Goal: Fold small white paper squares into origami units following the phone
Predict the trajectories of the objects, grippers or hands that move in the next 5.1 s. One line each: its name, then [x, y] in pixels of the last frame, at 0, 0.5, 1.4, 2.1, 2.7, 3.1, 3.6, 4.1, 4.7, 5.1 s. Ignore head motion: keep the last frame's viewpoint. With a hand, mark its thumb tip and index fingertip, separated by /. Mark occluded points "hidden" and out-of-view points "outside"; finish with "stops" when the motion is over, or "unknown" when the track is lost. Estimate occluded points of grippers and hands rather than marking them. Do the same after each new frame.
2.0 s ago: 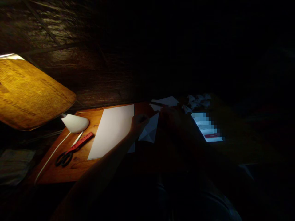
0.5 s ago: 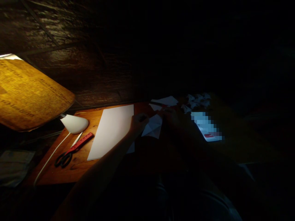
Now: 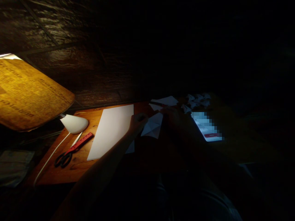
creased white paper square: [153, 126] [153, 126] [151, 127] [152, 119] [150, 120] [151, 122] stops
left hand: [147, 119]/[147, 121] [147, 116]/[147, 119] [149, 120]/[147, 122] [147, 118]/[149, 113] [148, 116]/[148, 120] [148, 116]/[148, 115] [145, 117]/[144, 116] [142, 116]/[144, 116] [151, 118]/[148, 117] [152, 119]/[149, 117]
right hand: [161, 113]/[162, 113] [160, 113]/[163, 115] [160, 109]/[164, 113] [158, 106]/[156, 112] [150, 118]/[151, 119] [155, 121]/[157, 121] [155, 120]/[151, 116] [154, 116]/[153, 118] [154, 117]/[154, 115] [153, 118]/[154, 121]

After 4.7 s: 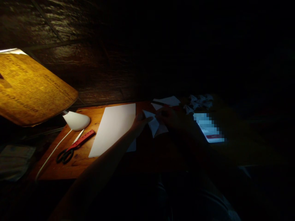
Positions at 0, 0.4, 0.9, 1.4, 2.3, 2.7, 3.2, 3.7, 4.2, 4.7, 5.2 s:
creased white paper square: [154, 123] [154, 123] [153, 124] [153, 124] [151, 122] [151, 121] [154, 123] [151, 122] [150, 123] [150, 124] [147, 116]
left hand: [153, 117]/[150, 116] [154, 118]/[151, 117] [152, 117]/[149, 116] [146, 113]/[141, 116] [144, 110]/[140, 114] [150, 114]/[149, 112] [153, 119]/[151, 120] [149, 115]/[148, 114] [150, 116]/[146, 114] [152, 118]/[147, 115] [144, 113]/[140, 114]
right hand: [156, 116]/[156, 114] [155, 117]/[156, 120] [155, 118]/[157, 121] [153, 118]/[157, 121] [157, 117]/[157, 119] [153, 122]/[154, 116] [155, 115]/[157, 120] [154, 115]/[157, 119] [151, 121]/[155, 122] [152, 120]/[155, 122] [154, 120]/[155, 118]

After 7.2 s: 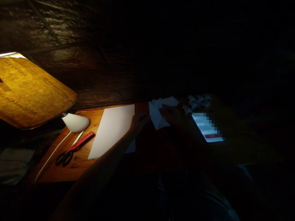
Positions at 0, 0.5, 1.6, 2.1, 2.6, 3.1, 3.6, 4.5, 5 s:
creased white paper square: [158, 115] [154, 116] [154, 116] [154, 116] [154, 116] [153, 113] stops
left hand: [151, 116]/[149, 120] [149, 115]/[147, 116] [149, 115]/[147, 117] [148, 116]/[146, 119] [147, 115]/[147, 118] [147, 115]/[145, 113] [148, 116]/[147, 112] [148, 116]/[148, 114] [150, 116]/[149, 115]
right hand: [159, 109]/[162, 115] [159, 112]/[162, 117] [158, 112]/[162, 116] [158, 113]/[161, 118] [157, 112]/[161, 116] [159, 112]/[161, 112] [156, 116]/[155, 111] [157, 115]/[155, 113] [157, 115]/[155, 114]

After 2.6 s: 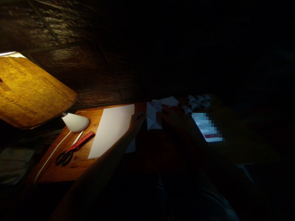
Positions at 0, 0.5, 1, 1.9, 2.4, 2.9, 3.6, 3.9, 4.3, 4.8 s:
right hand: [157, 112]/[160, 116] [159, 112]/[161, 112] [156, 116]/[155, 111] [157, 115]/[155, 113] [157, 115]/[155, 113] [154, 117]/[154, 115] [153, 117]/[153, 116] stops

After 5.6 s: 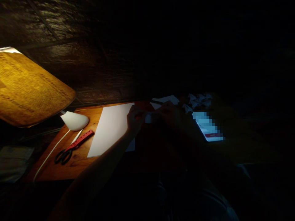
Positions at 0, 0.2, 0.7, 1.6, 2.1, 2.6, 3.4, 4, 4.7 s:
creased white paper square: [150, 117] [150, 117] [151, 117] [157, 119] [154, 114] [154, 114] [150, 114] stops
left hand: [147, 113]/[146, 113] [146, 112]/[145, 112] [145, 112]/[144, 113] [149, 115]/[149, 112] [145, 115]/[146, 113] [150, 118]/[148, 112] [151, 116]/[146, 111] [150, 116]/[145, 110] [149, 117]/[144, 110]
right hand: [157, 111]/[157, 112] [158, 110]/[158, 112] [158, 109]/[159, 113] [158, 110]/[159, 110] [161, 111]/[157, 110] [157, 115]/[156, 110] [153, 119]/[154, 119] [154, 116]/[156, 114] [157, 114]/[159, 113]

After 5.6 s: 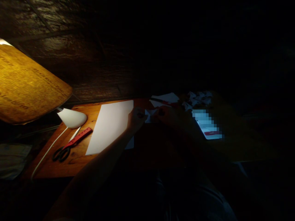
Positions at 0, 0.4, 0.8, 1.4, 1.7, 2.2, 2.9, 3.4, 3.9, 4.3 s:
left hand: [147, 116]/[143, 112] [149, 117]/[145, 115] [149, 117]/[147, 116] [149, 116]/[146, 115] [147, 117]/[145, 115] [149, 119]/[144, 110] [150, 120]/[147, 113] [149, 120]/[150, 117] [148, 120]/[151, 117] [147, 121]/[150, 120]
right hand: [156, 116]/[156, 114] [153, 115]/[156, 115] [153, 115]/[157, 116] [153, 117]/[154, 118] [153, 119]/[154, 117] [154, 116]/[155, 116] [153, 117]/[155, 117] [156, 119]/[153, 119] stops

